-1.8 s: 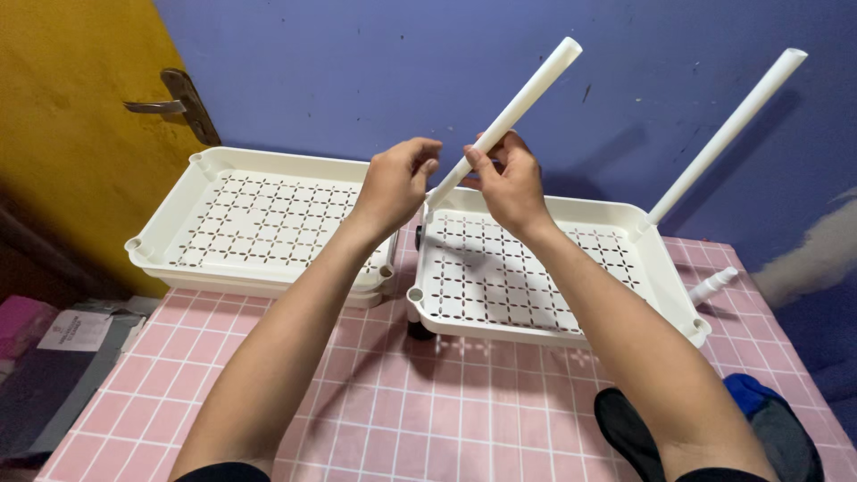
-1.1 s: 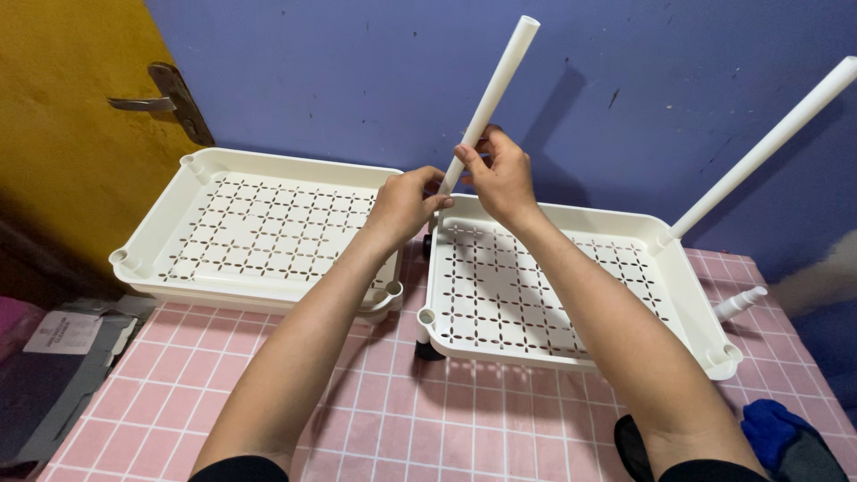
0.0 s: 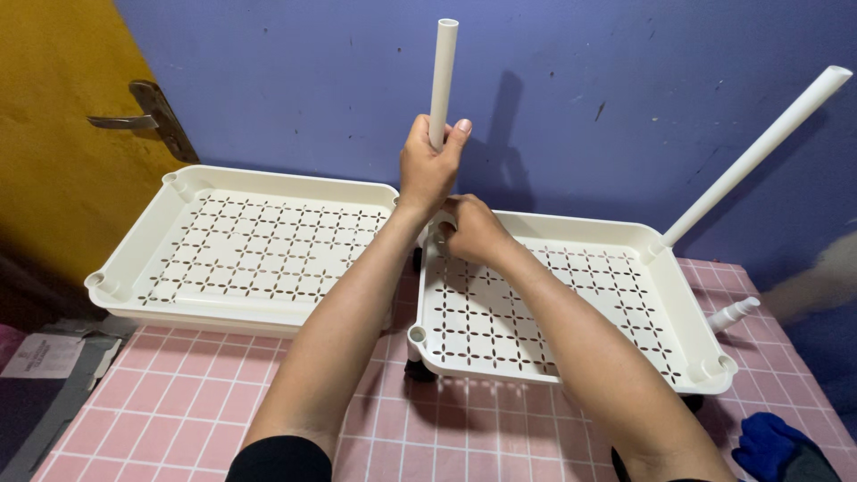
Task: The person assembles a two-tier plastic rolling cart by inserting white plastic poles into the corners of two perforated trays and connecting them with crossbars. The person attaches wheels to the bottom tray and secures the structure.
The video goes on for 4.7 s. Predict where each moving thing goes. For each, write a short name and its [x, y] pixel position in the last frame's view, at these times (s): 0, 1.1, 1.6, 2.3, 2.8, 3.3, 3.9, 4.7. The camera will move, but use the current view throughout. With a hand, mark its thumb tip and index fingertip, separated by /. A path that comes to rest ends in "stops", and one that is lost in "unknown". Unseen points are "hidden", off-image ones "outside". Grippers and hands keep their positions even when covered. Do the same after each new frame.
left hand: [467, 121]/[450, 139] [455, 123]/[448, 156] [455, 131]/[447, 158] [456, 139]/[442, 160] [461, 141]/[446, 162] [467, 151]/[451, 138] [430, 271]/[409, 218] [316, 310]/[337, 303]
right hand: [444, 229]/[433, 210] [447, 221]/[437, 216] [437, 219]/[435, 215] [428, 221]/[431, 214] [431, 221]/[432, 216] [435, 223]/[449, 196] [527, 278]/[542, 227] [422, 327]/[419, 283]

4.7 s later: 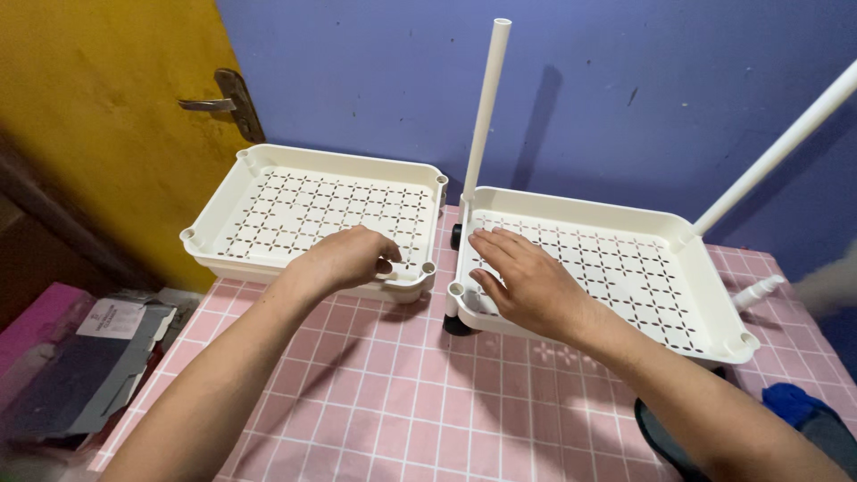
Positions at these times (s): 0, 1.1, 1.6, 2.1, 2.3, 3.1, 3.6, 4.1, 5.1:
white plastic pole: hidden [357, 208] [512, 167] [529, 186] [528, 191] [492, 190] [488, 181] stops
white perforated tray with wheels: [592, 277] [592, 277] [592, 277] [592, 277] [592, 277] [592, 277] [593, 259] stops
left hand: [378, 265]/[395, 261] [404, 203]/[408, 197] [536, 146]/[540, 121] [485, 208]/[489, 194] [456, 256]/[460, 246] [462, 281]/[464, 270] [464, 269]/[466, 252] [526, 177]/[510, 183] [515, 169]/[504, 199]
right hand: [475, 278]/[473, 240] [455, 245]/[454, 211] [493, 240]/[491, 197] [496, 238]/[489, 225] [497, 237]/[493, 226] [468, 236]/[470, 221] [469, 243]/[470, 227] [468, 304]/[460, 252] [483, 301]/[473, 280]

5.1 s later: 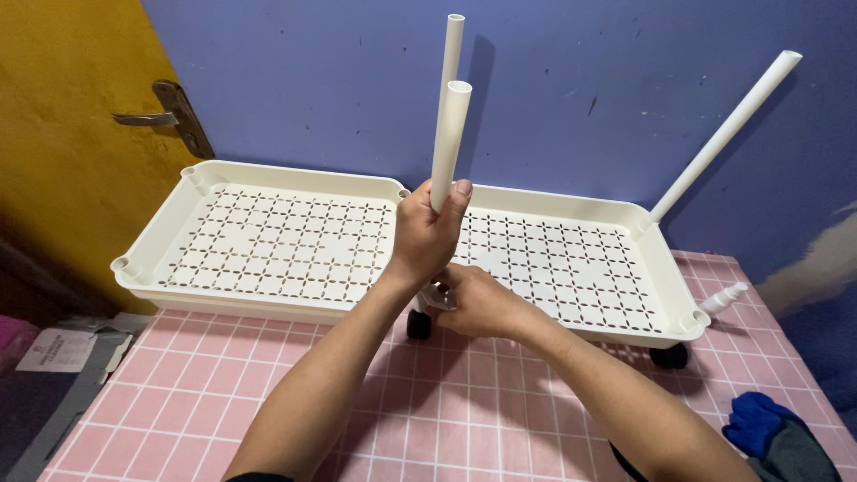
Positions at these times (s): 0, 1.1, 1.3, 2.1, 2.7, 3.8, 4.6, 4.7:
white plastic pole: hidden hidden hidden hidden hidden [327, 296] [389, 299] [424, 302]
left hand: [465, 184]/[456, 214] [467, 197]/[450, 224] [470, 199]/[450, 227] [414, 205]/[424, 197] [345, 301]/[351, 291] [312, 298]/[311, 299] [329, 310]/[346, 284] [342, 315]/[359, 287]
right hand: [441, 317]/[431, 295] [441, 315]/[429, 294] [440, 315]/[429, 292] [430, 327]/[427, 289] [414, 323]/[440, 273] [354, 291]/[356, 292] [455, 315]/[461, 309] [507, 318]/[513, 311]

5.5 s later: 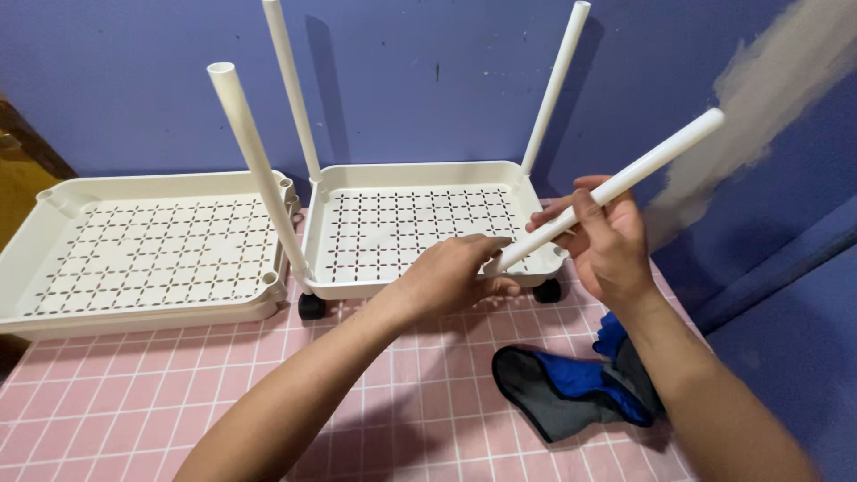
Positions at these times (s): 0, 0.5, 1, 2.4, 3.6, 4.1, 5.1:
white plastic pole: [603, 194] [661, 168] [631, 158] [606, 167] [609, 172] [621, 162] [610, 159]
left hand: [516, 295]/[509, 247] [554, 301]/[526, 261] [534, 287]/[528, 274] [532, 296]/[529, 276] [538, 282]/[528, 262] [318, 172]/[264, 149] [296, 156]/[296, 195]
right hand: [585, 194]/[580, 183] [631, 169]/[644, 163] [602, 165]/[610, 159] [561, 191]/[568, 210] [563, 208]/[576, 219] [581, 198]/[575, 199] [571, 173]/[588, 198]

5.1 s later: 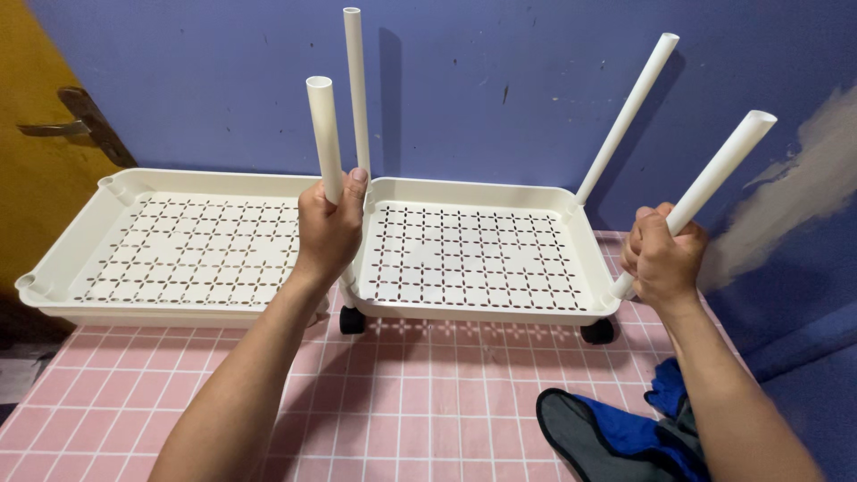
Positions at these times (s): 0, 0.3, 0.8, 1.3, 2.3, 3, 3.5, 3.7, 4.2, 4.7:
white plastic pole: [691, 204] [693, 203] [692, 212] [676, 221] stops
small white spray bottle: hidden hidden hidden [650, 278] [642, 288] [447, 363] [275, 367] [257, 368] [259, 371] [262, 373]
left hand: [359, 171]/[355, 210] [360, 175]/[352, 214] [362, 179]/[361, 208] [417, 230]/[341, 200] [597, 352]/[605, 323] [446, 400]/[446, 346] [267, 384]/[279, 355] [248, 389]/[260, 351] [284, 382]/[250, 312] [353, 215]/[317, 186]
right hand: [642, 213]/[662, 242] [640, 212]/[660, 243] [641, 217]/[654, 246] [675, 258]/[667, 219] [640, 287]/[652, 279] [450, 377]/[447, 359] [284, 378]/[271, 358] [268, 379]/[253, 354] [341, 359]/[340, 337] [556, 314]/[535, 319]

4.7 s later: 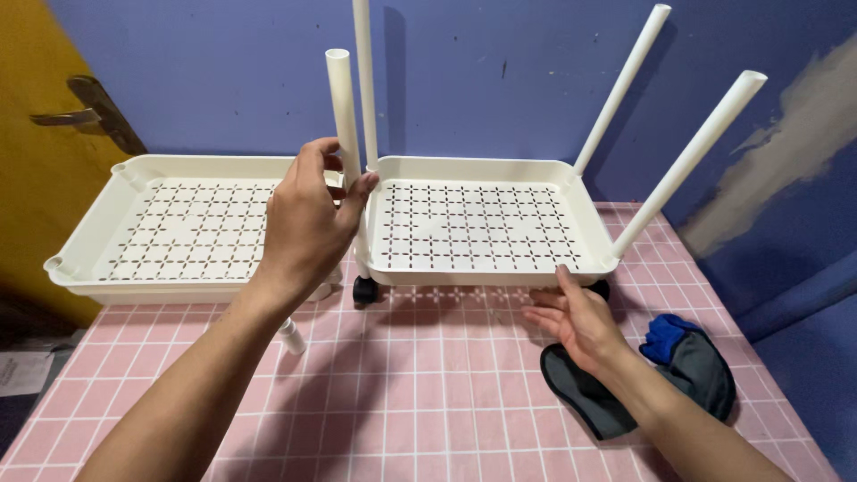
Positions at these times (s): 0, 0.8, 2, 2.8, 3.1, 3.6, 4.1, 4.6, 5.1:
white plastic pole: [366, 78] [359, 102] [495, 208] [508, 203] stops
white plastic pole: [349, 158] [354, 181] [509, 285] [518, 281] stops
white plastic pole: [684, 165] [734, 79] [597, 24] [614, 28] stops
white perforated tray with wheels: [479, 224] [541, 200] [667, 152] stops
black caster wheel: [364, 291] [417, 298] [633, 292] [633, 292] [639, 291] [648, 292] [659, 287] stops
left hand: [375, 175]/[339, 150] [365, 190]/[307, 131] [438, 283]/[418, 293] [579, 294]/[568, 261] [603, 302]/[597, 276] [597, 302]/[603, 286] [603, 308]/[594, 303] [590, 304]/[600, 295] [593, 300]/[603, 292]
right hand: [563, 272]/[542, 280] [624, 228]/[611, 222] [689, 148]/[757, 125] [674, 259]/[683, 219] [636, 301]/[630, 279] [629, 289]/[620, 279] [619, 249]/[606, 244] [592, 228]/[588, 229] [591, 213]/[586, 206]

